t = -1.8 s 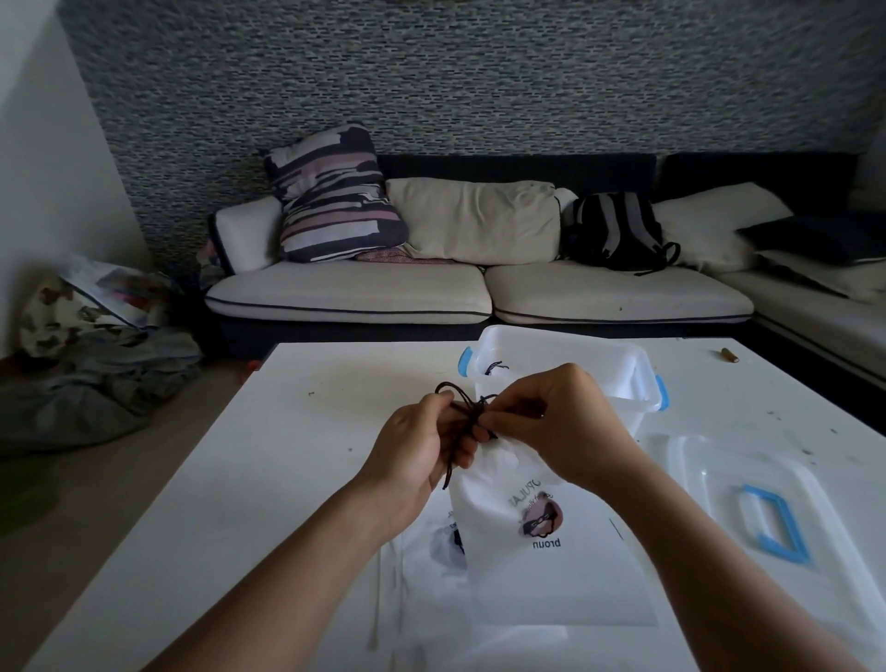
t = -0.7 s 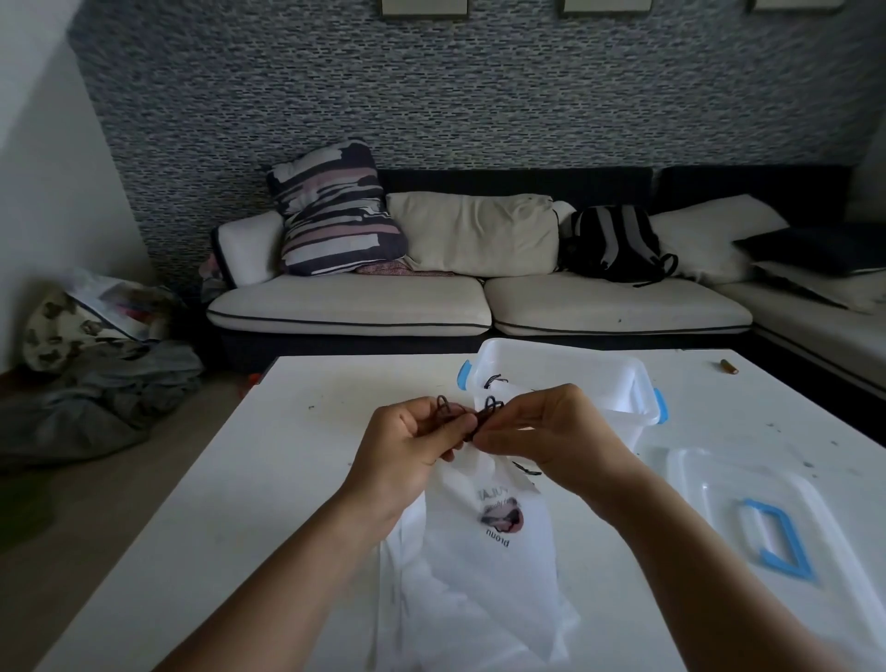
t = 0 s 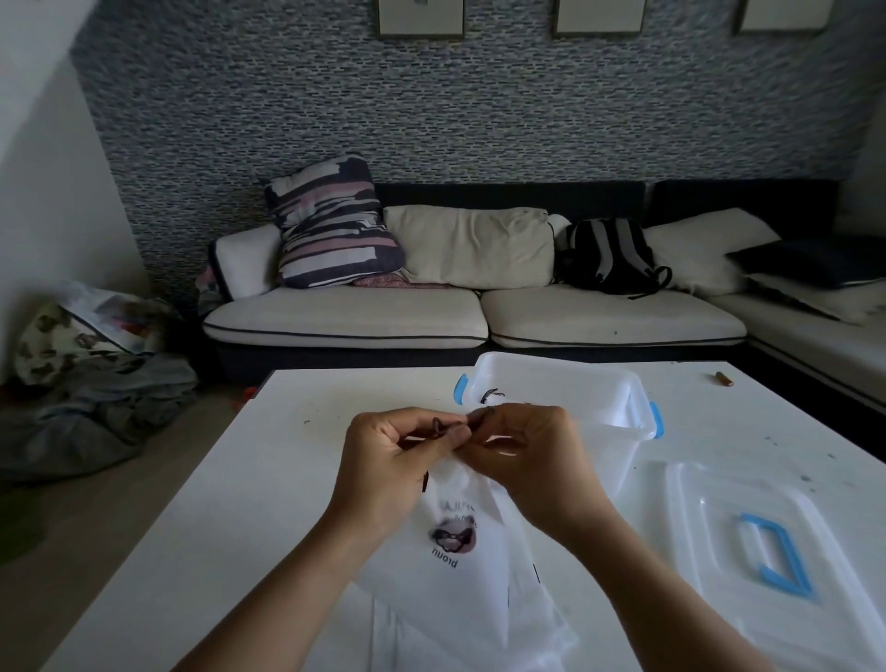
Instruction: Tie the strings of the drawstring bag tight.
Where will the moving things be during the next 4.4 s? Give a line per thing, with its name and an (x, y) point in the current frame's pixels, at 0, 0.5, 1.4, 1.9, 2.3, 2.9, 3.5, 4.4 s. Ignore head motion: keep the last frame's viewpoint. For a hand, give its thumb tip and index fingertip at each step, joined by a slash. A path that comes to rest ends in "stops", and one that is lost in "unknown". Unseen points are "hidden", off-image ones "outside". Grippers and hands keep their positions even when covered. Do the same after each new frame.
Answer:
white drawstring bag with bear print: (446, 551) (407, 558) (499, 567) (479, 579) (459, 585) (461, 583) (446, 590) (459, 574)
left hand: (466, 430)/(466, 416) (448, 435)/(469, 412) (460, 439)/(467, 435) (460, 441)/(466, 439) (457, 437)/(463, 435) (457, 433)/(465, 423) (463, 434)/(471, 421) (461, 425)/(463, 409)
right hand: (460, 447)/(465, 450) (463, 444)/(455, 446) (487, 445)/(486, 459) (481, 448)/(473, 442) (471, 467)/(466, 455) (466, 455)/(467, 456) (464, 446)/(471, 449) (471, 453)/(473, 430)

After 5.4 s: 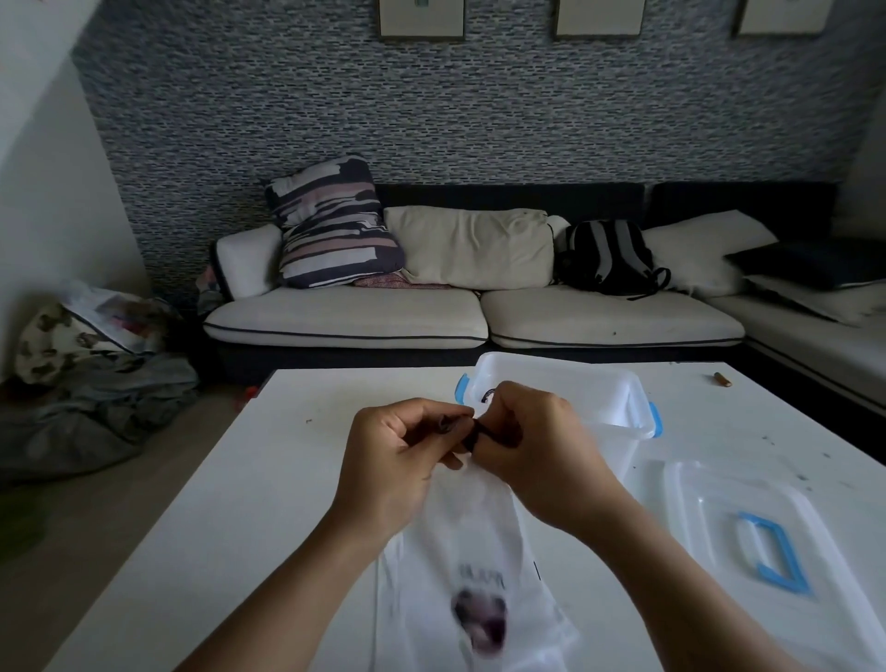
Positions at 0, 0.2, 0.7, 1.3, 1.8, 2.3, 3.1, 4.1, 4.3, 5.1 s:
white drawstring bag with bear print: (468, 589) (443, 600) (406, 596) (472, 578) (492, 568) (449, 564) (454, 571) (474, 569) (443, 573) (474, 576)
left hand: (464, 426)/(473, 413) (471, 434)/(477, 417) (474, 452)/(476, 430) (463, 429)/(467, 413) (473, 446)/(480, 432) (441, 433)/(456, 411) (460, 434)/(478, 447) (459, 441)/(460, 428) (443, 441)/(454, 423) (462, 435)/(459, 435)
right hand: (475, 442)/(506, 445) (480, 444)/(501, 444) (476, 445)/(488, 444) (493, 405)/(473, 390) (480, 449)/(486, 456) (498, 418)/(493, 434) (473, 425)/(473, 453) (478, 424)/(479, 448) (487, 427)/(489, 448) (471, 431)/(468, 455)

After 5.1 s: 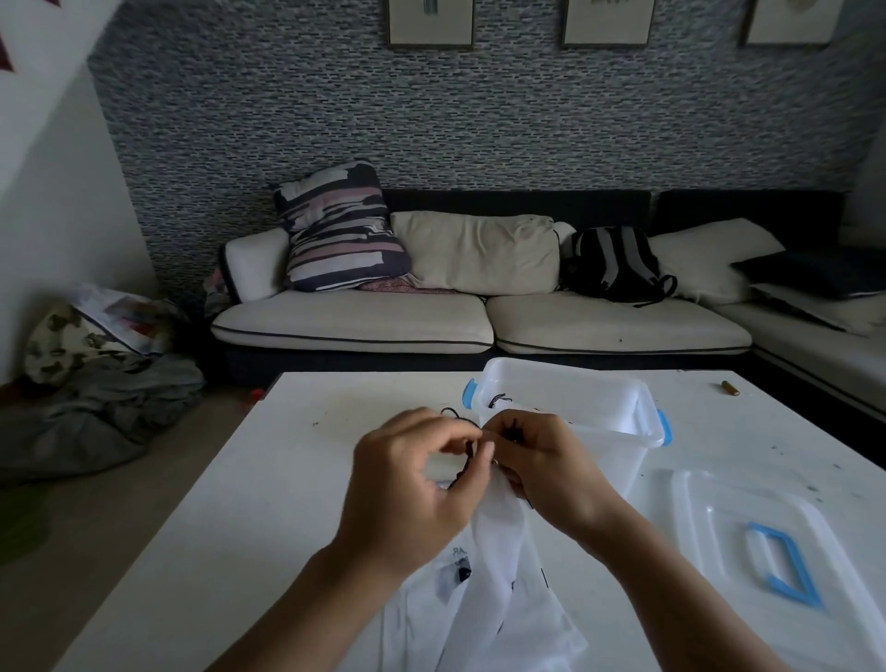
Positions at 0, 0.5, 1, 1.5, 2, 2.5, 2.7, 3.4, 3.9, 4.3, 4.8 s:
white drawstring bag with bear print: (487, 582) (477, 573) (494, 576) (508, 575) (469, 584) (496, 570) (498, 571) (471, 525) (476, 532) (530, 478) (550, 424)
left hand: (475, 440)/(472, 441) (476, 456)/(490, 426) (467, 445)/(493, 455) (472, 454)/(476, 448) (465, 474)/(461, 459) (468, 480)/(465, 435) (492, 468)/(477, 438) (437, 444)/(443, 435) (460, 433)/(472, 436) (458, 402)/(481, 398) (427, 468)/(412, 443)
right hand: (483, 436)/(480, 460) (482, 442)/(481, 465) (490, 434)/(493, 454) (491, 437)/(485, 450) (480, 449)/(472, 460) (494, 432)/(487, 444) (496, 431)/(488, 445) (515, 440)/(508, 413) (507, 452)/(506, 396) (526, 423)/(527, 404) (542, 380)/(543, 381)

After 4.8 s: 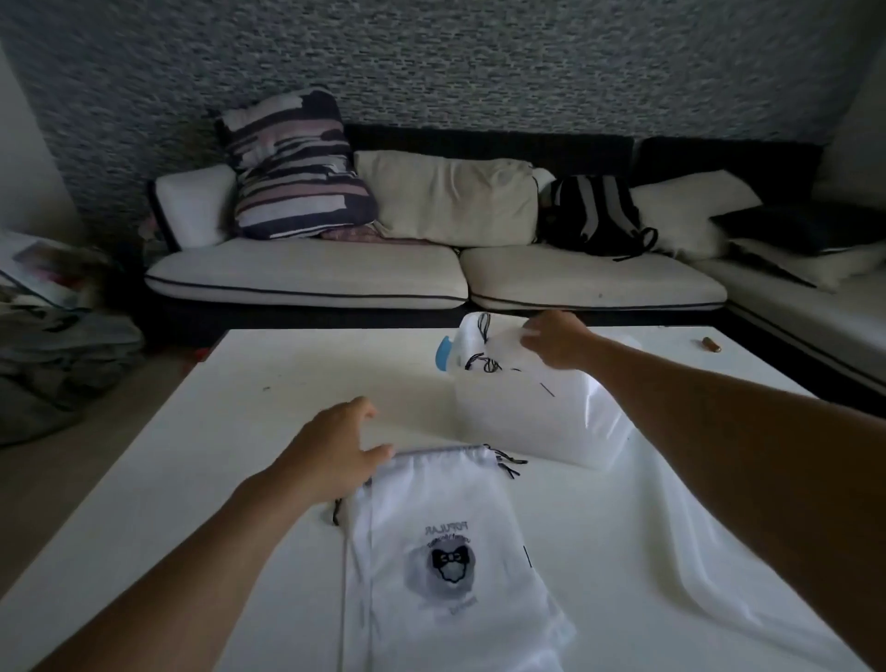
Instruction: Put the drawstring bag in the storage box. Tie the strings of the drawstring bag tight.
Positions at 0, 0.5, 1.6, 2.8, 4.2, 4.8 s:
small white drawstring bag with bear print: (448, 551) (448, 551) (473, 535) (469, 538) (475, 494) (445, 433)
left hand: (395, 444)/(376, 414) (385, 525)/(369, 463) (354, 488)/(350, 488) (344, 384)/(351, 430) (374, 384)/(357, 447) (200, 330)/(196, 339)
right hand: (527, 340)/(527, 340) (520, 390)/(519, 397) (488, 456)/(488, 444) (581, 376)/(602, 428) (597, 365)/(615, 390) (659, 333)/(677, 354)

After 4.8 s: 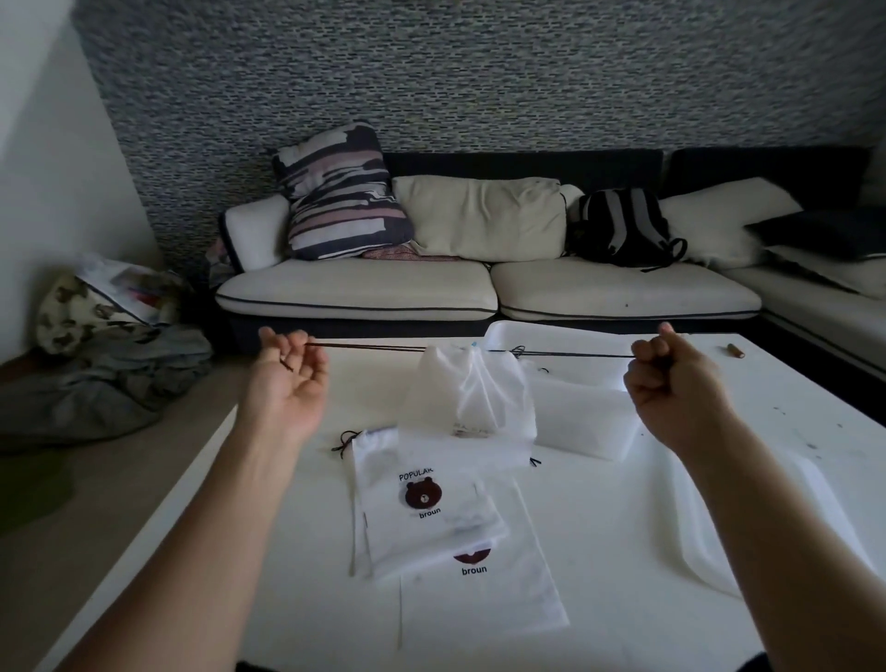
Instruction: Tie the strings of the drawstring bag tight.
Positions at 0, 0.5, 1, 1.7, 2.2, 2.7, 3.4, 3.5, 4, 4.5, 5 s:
small white drawstring bag with bear print: (468, 409) (454, 485) (496, 510) (473, 547) (459, 509) (466, 536) (469, 565) (481, 561) (475, 502) (492, 480) (497, 482)
left hand: (285, 331)/(286, 335) (432, 370)/(424, 323) (470, 384)/(497, 390) (482, 384)/(501, 411) (445, 364)/(482, 372) (446, 348)/(490, 369) (493, 386)/(513, 442) (473, 362)/(505, 410) (415, 399)/(392, 361) (457, 410)/(442, 450) (462, 402)/(484, 424)
right hand: (650, 331)/(661, 348) (537, 375)/(520, 361) (534, 340)/(525, 329) (495, 368)/(487, 356) (483, 442)/(484, 420) (481, 360)/(463, 439) (478, 425)/(486, 436) (483, 392)/(482, 398) (467, 451)/(473, 425) (506, 438)/(504, 446) (498, 412)/(503, 435)

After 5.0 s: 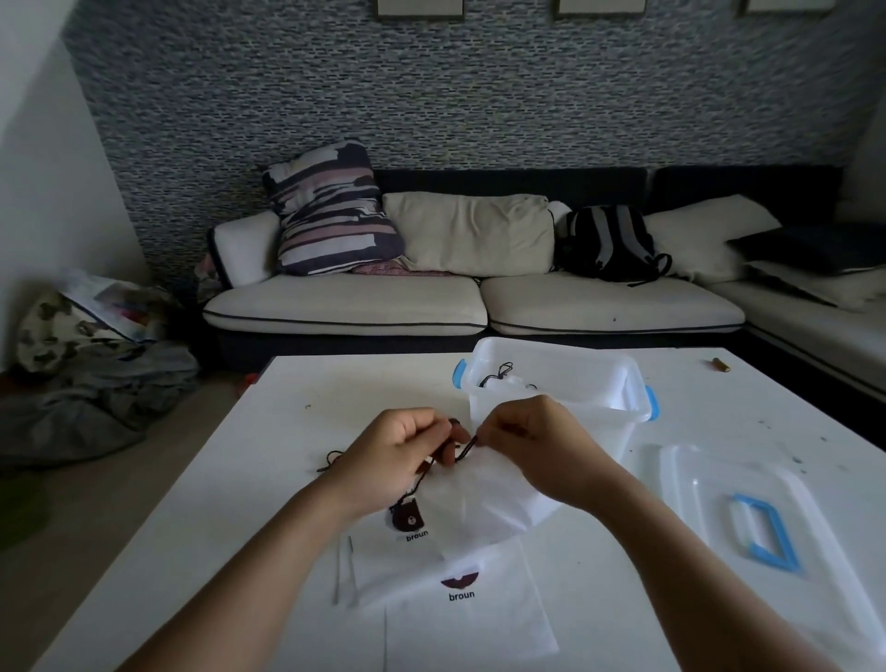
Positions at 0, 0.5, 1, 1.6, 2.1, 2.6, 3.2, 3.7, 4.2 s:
small white drawstring bag with bear print: (482, 506) (472, 530) (447, 535) (462, 546) (479, 530) (515, 538) (506, 519) (497, 528) (496, 492)
left hand: (446, 423)/(469, 446) (467, 420)/(464, 464) (477, 439)/(490, 463) (462, 437)/(481, 440) (477, 438)/(483, 459) (485, 430)/(503, 452) (456, 410)/(477, 436) (476, 409)/(486, 432) (460, 407)/(480, 405)
right hand: (483, 433)/(488, 457) (474, 433)/(469, 421) (483, 417)/(493, 434) (488, 404)/(489, 417) (486, 410)/(484, 430) (476, 408)/(478, 419) (477, 413)/(480, 425) (480, 424)/(468, 432) (482, 414)/(488, 426)

